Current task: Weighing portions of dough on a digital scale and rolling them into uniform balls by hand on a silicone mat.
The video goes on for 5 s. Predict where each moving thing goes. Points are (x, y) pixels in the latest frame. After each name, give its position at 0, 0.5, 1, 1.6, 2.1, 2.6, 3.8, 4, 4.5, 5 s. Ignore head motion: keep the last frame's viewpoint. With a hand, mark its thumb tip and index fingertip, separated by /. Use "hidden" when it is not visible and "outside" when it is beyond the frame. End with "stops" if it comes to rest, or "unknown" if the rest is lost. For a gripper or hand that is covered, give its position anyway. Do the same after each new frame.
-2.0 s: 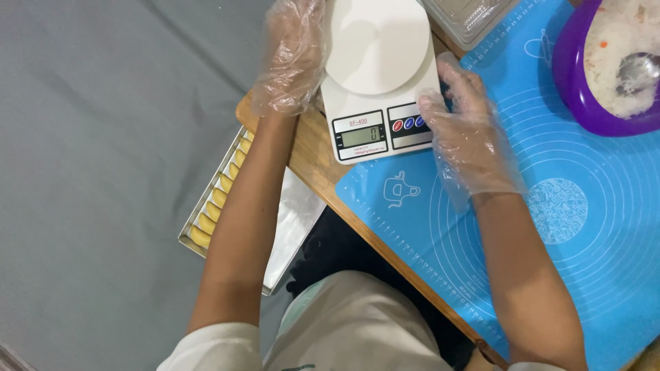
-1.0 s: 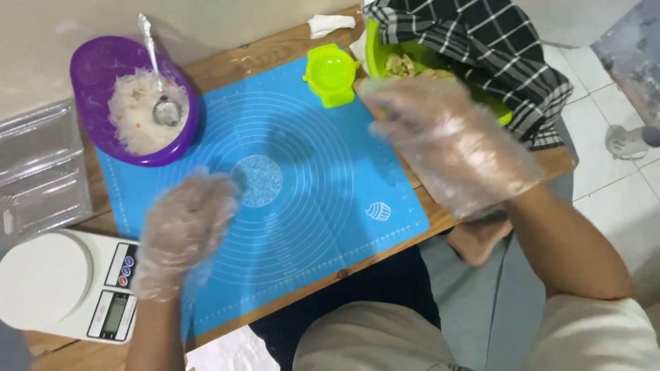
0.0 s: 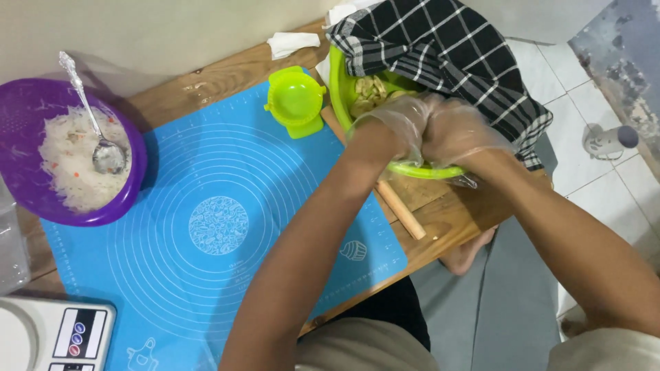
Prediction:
large lump of yellow dough: hidden (433, 111) (442, 127) (438, 111) (120, 302) outside outside outside outside outside
left hand: (415, 157)/(429, 111) (419, 121)/(419, 119) (419, 150)/(414, 127) (326, 137)/(350, 113) (98, 357)/(121, 296) outside outside outside outside outside
right hand: (417, 146)/(437, 138) (438, 135)/(439, 134) (451, 147)/(440, 151) (434, 151)/(418, 94) (124, 334)/(108, 301) outside outside outside outside outside

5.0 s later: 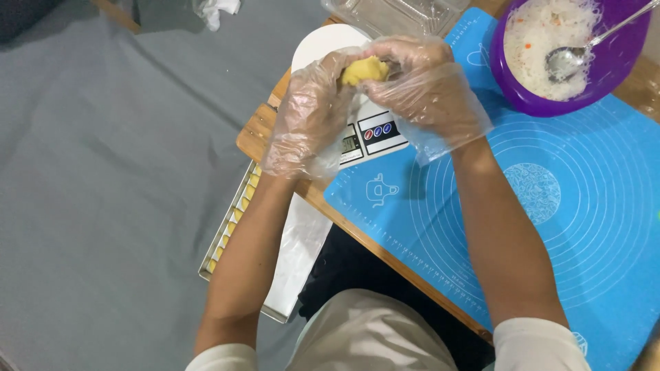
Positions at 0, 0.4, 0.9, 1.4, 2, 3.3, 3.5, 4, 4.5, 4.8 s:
large lump of yellow dough: (364, 71) (367, 67) (360, 66) (361, 72) (358, 80) (357, 71) (359, 81) (365, 82) (395, 78) (407, 91)
left hand: (344, 83)/(366, 59) (362, 77)/(364, 70) (346, 64)/(352, 55) (349, 70)/(352, 66) (347, 64)/(350, 79) (340, 58)/(345, 65) (348, 73)/(342, 68) (353, 88)/(358, 88) (371, 78)/(377, 70) (380, 75)/(389, 71)
right hand: (361, 80)/(354, 60) (362, 73)/(362, 75) (345, 92)/(352, 39) (357, 83)/(351, 58) (368, 78)/(353, 70) (390, 80)/(360, 50) (343, 92)/(355, 64) (356, 82)/(360, 79) (387, 91)/(377, 81) (399, 107)/(393, 86)

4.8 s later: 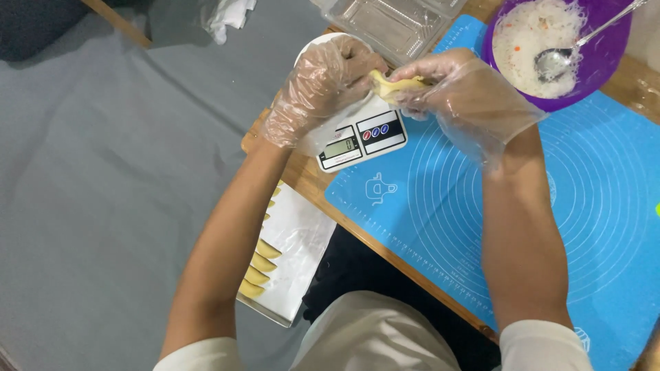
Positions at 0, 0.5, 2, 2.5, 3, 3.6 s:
large lump of yellow dough: (397, 87) (452, 45) (412, 66) (407, 75) (411, 68) (445, 79)
small portion of yellow dough: hidden (349, 65) (339, 79) stops
left hand: (373, 74)/(381, 71) (349, 59)/(355, 40) (374, 64)/(376, 28) (398, 81)/(390, 58) (392, 68)/(386, 58) (385, 84)/(391, 68)
right hand: (389, 101)/(384, 83) (448, 58)/(443, 42) (413, 83)/(409, 60) (397, 87)/(394, 65) (379, 83)/(393, 65) (426, 86)/(435, 72)

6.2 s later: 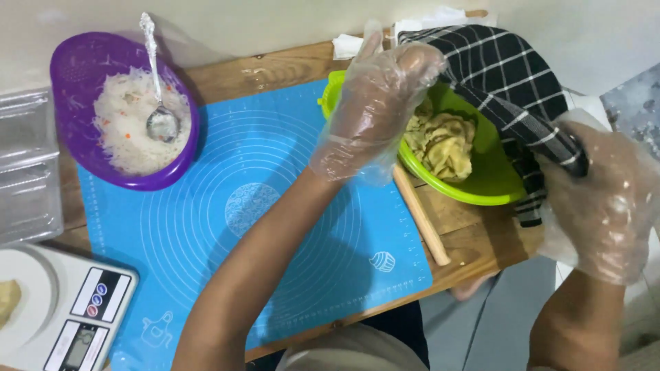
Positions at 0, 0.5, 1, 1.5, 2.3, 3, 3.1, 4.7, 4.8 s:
black and white checkered cloth: (500, 82) (470, 130) (470, 130) (470, 130) (470, 130) (489, 112) (499, 112) (478, 83) (478, 83)
left hand: (378, 42)/(404, 65) (301, 88)/(316, 106) (244, 231)/(255, 220) outside (361, 169)/(345, 152) (428, 91)/(425, 98) (452, 75)/(442, 93) (403, 114)/(421, 118) (429, 147)/(435, 142)
right hand: (550, 144)/(563, 123) (413, 254)/(423, 232) (269, 317)/(268, 314) outside (418, 274)/(424, 277) (530, 212)/(567, 203) (557, 199)/(602, 193) (460, 157)/(437, 144) (455, 153)/(436, 139)

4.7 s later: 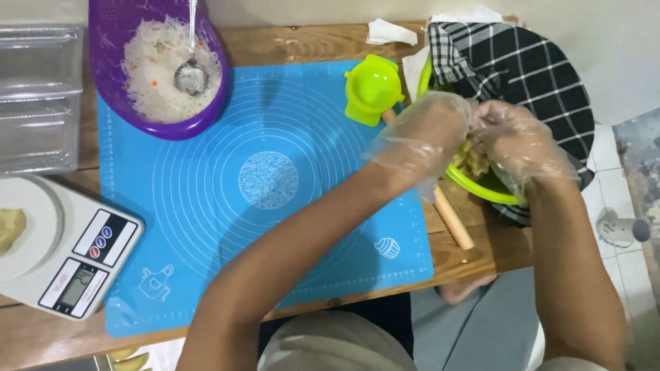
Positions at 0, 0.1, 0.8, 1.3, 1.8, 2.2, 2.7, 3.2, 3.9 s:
black and white checkered cloth: (521, 77) (521, 77) (526, 81) (504, 84) hidden hidden hidden hidden hidden
tiny scrap of yellow dough: hidden hidden (486, 131) (507, 155) (233, 257) outside outside stops
left hand: (433, 104)/(450, 111) (454, 140)/(461, 136) (452, 127)/(470, 115) (444, 127)/(464, 129) (219, 261)/(225, 244) outside outside outside outside
right hand: (489, 150)/(468, 134) (484, 146)/(468, 130) (484, 140)/(471, 142) (489, 166)/(485, 152) (247, 265)/(243, 255) outside outside outside (71, 259)/(26, 212)

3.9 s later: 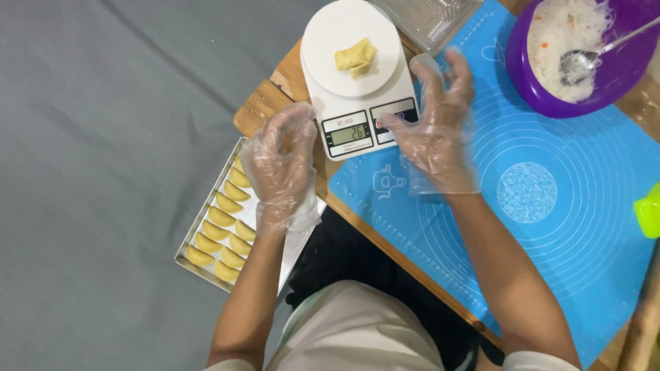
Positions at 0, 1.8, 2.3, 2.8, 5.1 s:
tiny scrap of yellow dough: (360, 71) (360, 77) (396, 91) (431, 84) hidden
left hand: (307, 120)/(307, 110) (353, 72)/(362, 68) (341, 48)/(346, 59) (344, 43)/(343, 30) outside
right hand: (379, 120)/(415, 67) (364, 83)/(359, 84) (395, 93)/(393, 91) (436, 81)/(438, 79) outside

